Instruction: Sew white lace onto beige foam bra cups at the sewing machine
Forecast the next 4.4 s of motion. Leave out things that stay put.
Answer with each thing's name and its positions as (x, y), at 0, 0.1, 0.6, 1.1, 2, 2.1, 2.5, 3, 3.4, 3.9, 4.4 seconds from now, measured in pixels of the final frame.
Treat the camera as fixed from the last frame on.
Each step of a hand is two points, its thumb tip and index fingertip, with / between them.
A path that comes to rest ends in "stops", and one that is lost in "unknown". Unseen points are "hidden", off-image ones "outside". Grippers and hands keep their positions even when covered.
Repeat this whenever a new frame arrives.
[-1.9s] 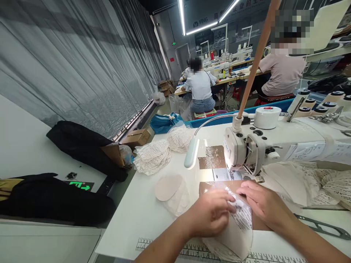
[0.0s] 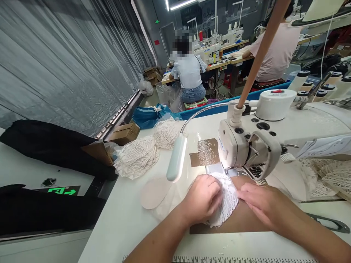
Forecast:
beige foam bra cup with white lace: (222, 199) (223, 199) (220, 195) (220, 194) (209, 175) (206, 171) (204, 168) (216, 200) (219, 197) (219, 198) (219, 194)
left hand: (221, 196)/(221, 197) (223, 199)/(226, 198) (229, 204)/(237, 197) (230, 206)/(235, 194) (222, 190)/(229, 182) (221, 185)/(228, 178) (217, 180)/(227, 171) (219, 185)/(220, 183) (227, 189)/(230, 183) (227, 195)/(224, 192) (227, 196)/(229, 181)
right hand: (249, 199)/(236, 199) (252, 204)/(237, 204) (257, 208)/(243, 209) (252, 202)/(244, 206) (248, 190)/(231, 184) (247, 188)/(228, 179) (247, 189)/(229, 181) (244, 193)/(228, 188) (245, 193)/(229, 191) (245, 195)/(229, 192) (245, 191)/(228, 185)

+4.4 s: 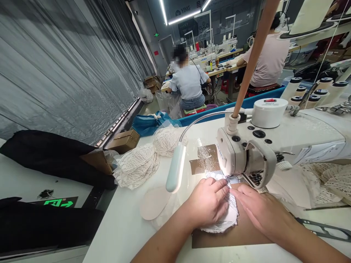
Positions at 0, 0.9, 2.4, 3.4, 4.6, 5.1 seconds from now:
beige foam bra cup with white lace: (222, 203) (213, 185) (212, 182) (210, 183) (212, 180) (211, 180)
left hand: (229, 205)/(231, 189) (224, 195)/(230, 185) (215, 197)/(215, 199) (216, 209)/(218, 209) (218, 204)/(222, 201) (227, 199)/(231, 192)
right hand: (248, 200)/(230, 193) (247, 197)/(230, 189) (241, 209)/(224, 205) (243, 212)/(224, 205) (247, 202)/(227, 192) (254, 202)/(232, 192)

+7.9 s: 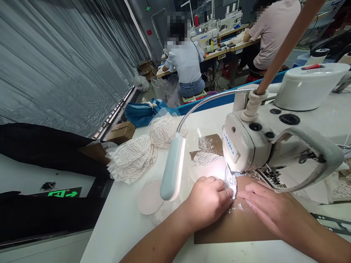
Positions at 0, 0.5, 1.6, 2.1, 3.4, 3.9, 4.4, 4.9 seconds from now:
beige foam bra cup with white lace: (214, 172) (213, 173) (211, 169) (210, 166) (191, 161) stops
beige foam bra cup with white lace: (152, 199) (152, 199) (152, 199) (152, 199) (136, 213) (232, 240) (243, 219) (244, 218)
left hand: (234, 199)/(229, 197) (232, 202)/(231, 194) (232, 189)/(232, 181) (231, 185)/(230, 179) (141, 201)/(140, 201) (224, 225)/(224, 205) (225, 187)/(228, 185) (237, 204)/(236, 187)
right hand: (254, 198)/(235, 191) (254, 196)/(234, 189) (257, 194)/(233, 183) (257, 190)/(234, 179) (248, 192)/(235, 190) (254, 209)/(250, 212) (249, 201)/(245, 202) (251, 193)/(236, 185)

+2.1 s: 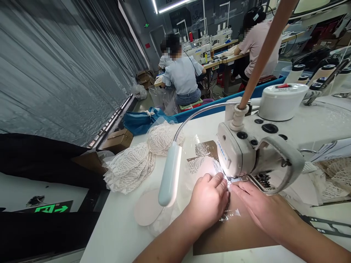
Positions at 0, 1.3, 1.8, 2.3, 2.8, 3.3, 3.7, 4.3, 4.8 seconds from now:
beige foam bra cup with white lace: (207, 172) (188, 167) stops
beige foam bra cup with white lace: (150, 209) (133, 226) (231, 249) (241, 226) (243, 225) (232, 215) (225, 208) (224, 207) (222, 204)
left hand: (228, 191)/(227, 185) (139, 212)/(138, 212) (223, 233)/(222, 212) (223, 193)/(225, 191) (234, 210)/(233, 192) (227, 202)/(229, 184) (232, 211)/(233, 194) (235, 211)/(234, 194) (230, 202)/(229, 186)
right hand: (252, 195)/(231, 185) (245, 198)/(232, 196) (250, 214)/(247, 218) (245, 207)/(242, 208) (247, 198)/(233, 191) (245, 192)/(234, 185) (250, 192)/(236, 186) (251, 199)/(235, 196) (251, 192)/(231, 184)

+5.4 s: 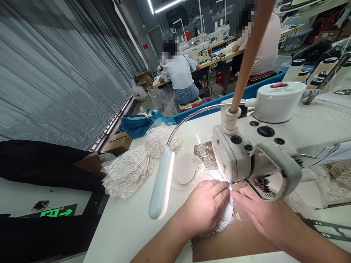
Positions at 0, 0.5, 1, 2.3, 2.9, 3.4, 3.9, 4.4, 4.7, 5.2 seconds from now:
beige foam bra cup with white lace: (219, 205) (220, 201) (214, 192) (211, 189) (214, 191) (212, 191) (212, 192) (213, 187) (213, 188) (212, 185)
left hand: (226, 206)/(233, 192) (226, 200)/(233, 192) (225, 198)/(227, 184) (197, 197)/(193, 203) (219, 195)/(214, 192) (213, 218)/(207, 211) (213, 221)/(218, 218) (224, 206)/(233, 195) (225, 208)/(232, 194) (226, 204)/(229, 188)

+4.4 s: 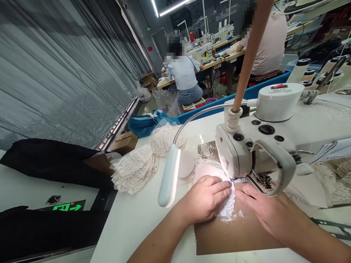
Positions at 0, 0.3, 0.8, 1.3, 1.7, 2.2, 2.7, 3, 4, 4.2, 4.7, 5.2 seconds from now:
beige foam bra cup with white lace: (216, 184) (217, 185) (215, 183) (214, 183) (215, 182) (214, 182) (215, 181) (214, 180) (208, 171) (208, 170) (220, 196) (220, 195)
left hand: (228, 202)/(236, 192) (228, 205)/(235, 192) (229, 201)/(233, 186) (228, 210)/(234, 199) (231, 214)/(236, 205) (232, 214)/(237, 206) (230, 201)/(234, 188) (232, 199)/(235, 187) (227, 189)/(230, 182) (227, 189)/(228, 180) (237, 222)/(230, 206) (237, 210)/(237, 200)
right hand: (258, 201)/(236, 192) (260, 203)/(237, 191) (258, 198)/(234, 185) (262, 215)/(239, 212) (261, 217)/(242, 217) (257, 213)/(241, 212) (263, 218)/(240, 213) (261, 213)/(242, 212) (260, 198)/(237, 187) (259, 200)/(237, 191) (261, 203)/(245, 199) (259, 215)/(249, 220)

